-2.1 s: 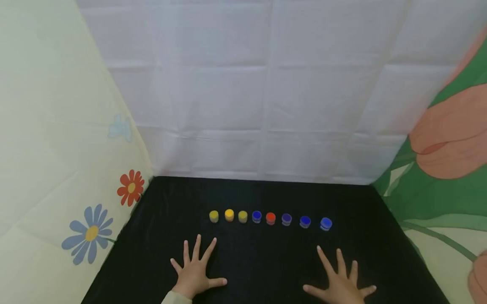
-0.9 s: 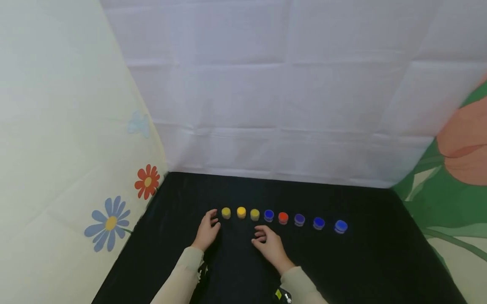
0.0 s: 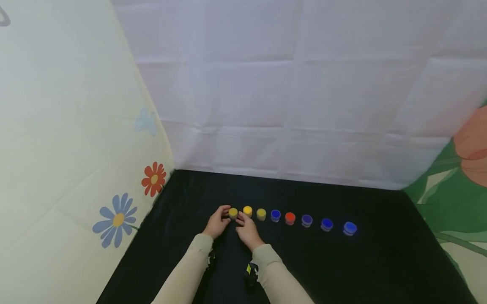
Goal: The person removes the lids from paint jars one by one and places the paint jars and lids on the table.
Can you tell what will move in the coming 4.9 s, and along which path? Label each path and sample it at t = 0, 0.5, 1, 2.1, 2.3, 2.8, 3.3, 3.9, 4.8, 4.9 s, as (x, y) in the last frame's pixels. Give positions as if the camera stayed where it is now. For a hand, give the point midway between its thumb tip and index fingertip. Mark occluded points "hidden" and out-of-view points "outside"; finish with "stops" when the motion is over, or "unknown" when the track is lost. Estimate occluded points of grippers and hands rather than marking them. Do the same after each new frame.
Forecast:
olive-yellow paint jar: (234, 217) (231, 223) stops
olive-yellow jar lid: (234, 212) (231, 218) stops
left hand: (240, 214) (240, 221) stops

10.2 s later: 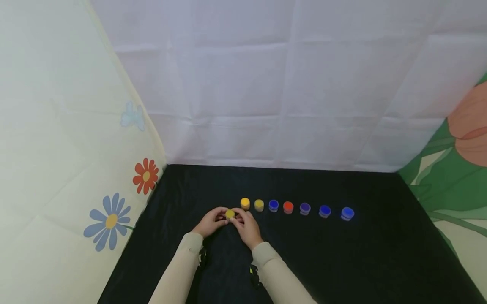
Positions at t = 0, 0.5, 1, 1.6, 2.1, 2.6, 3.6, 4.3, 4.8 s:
olive-yellow paint jar: (230, 219) (230, 218) (230, 217) (230, 217) (229, 210) (233, 206) (229, 204) stops
olive-yellow jar lid: (230, 214) (230, 212) (237, 213) (235, 229) (231, 234) stops
right hand: (241, 215) (242, 213) (248, 215) (243, 229) (238, 235) (237, 234) (236, 235) (238, 236) (250, 226)

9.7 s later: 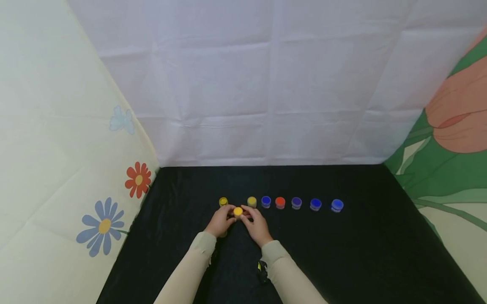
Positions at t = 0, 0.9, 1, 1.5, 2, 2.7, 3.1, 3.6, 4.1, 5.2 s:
bright yellow jar lid: (238, 211) (238, 211) (238, 210) (238, 211) (238, 211) (238, 211) (238, 211) (238, 210) (238, 210) (243, 224)
right hand: (251, 212) (249, 212) (250, 212) (249, 212) (250, 213) (250, 213) (249, 212) (249, 213) (250, 212) (253, 224)

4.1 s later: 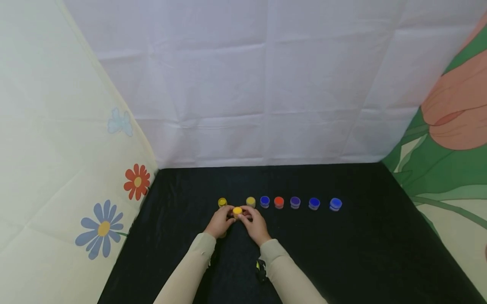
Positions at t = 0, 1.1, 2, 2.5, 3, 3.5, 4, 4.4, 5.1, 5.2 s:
bright yellow paint jar: (237, 215) (237, 209) (237, 204) stops
bright yellow jar lid: (237, 210) (243, 224) (238, 233) stops
pale yellow paint jar: (251, 205) (251, 205) (251, 205) (251, 205) (251, 205) (251, 205) (252, 207) (251, 216) stops
pale yellow jar lid: (250, 200) (250, 200) (250, 200) (250, 200) (250, 200) (250, 200) (252, 202) (251, 211) stops
left hand: (246, 216) (246, 210) (245, 205) (245, 202) (250, 210) (257, 208) (257, 208) (258, 214) stops
right hand: (249, 212) (252, 224) (244, 235) (243, 235) (255, 225) (267, 210) (267, 210) (266, 215) stops

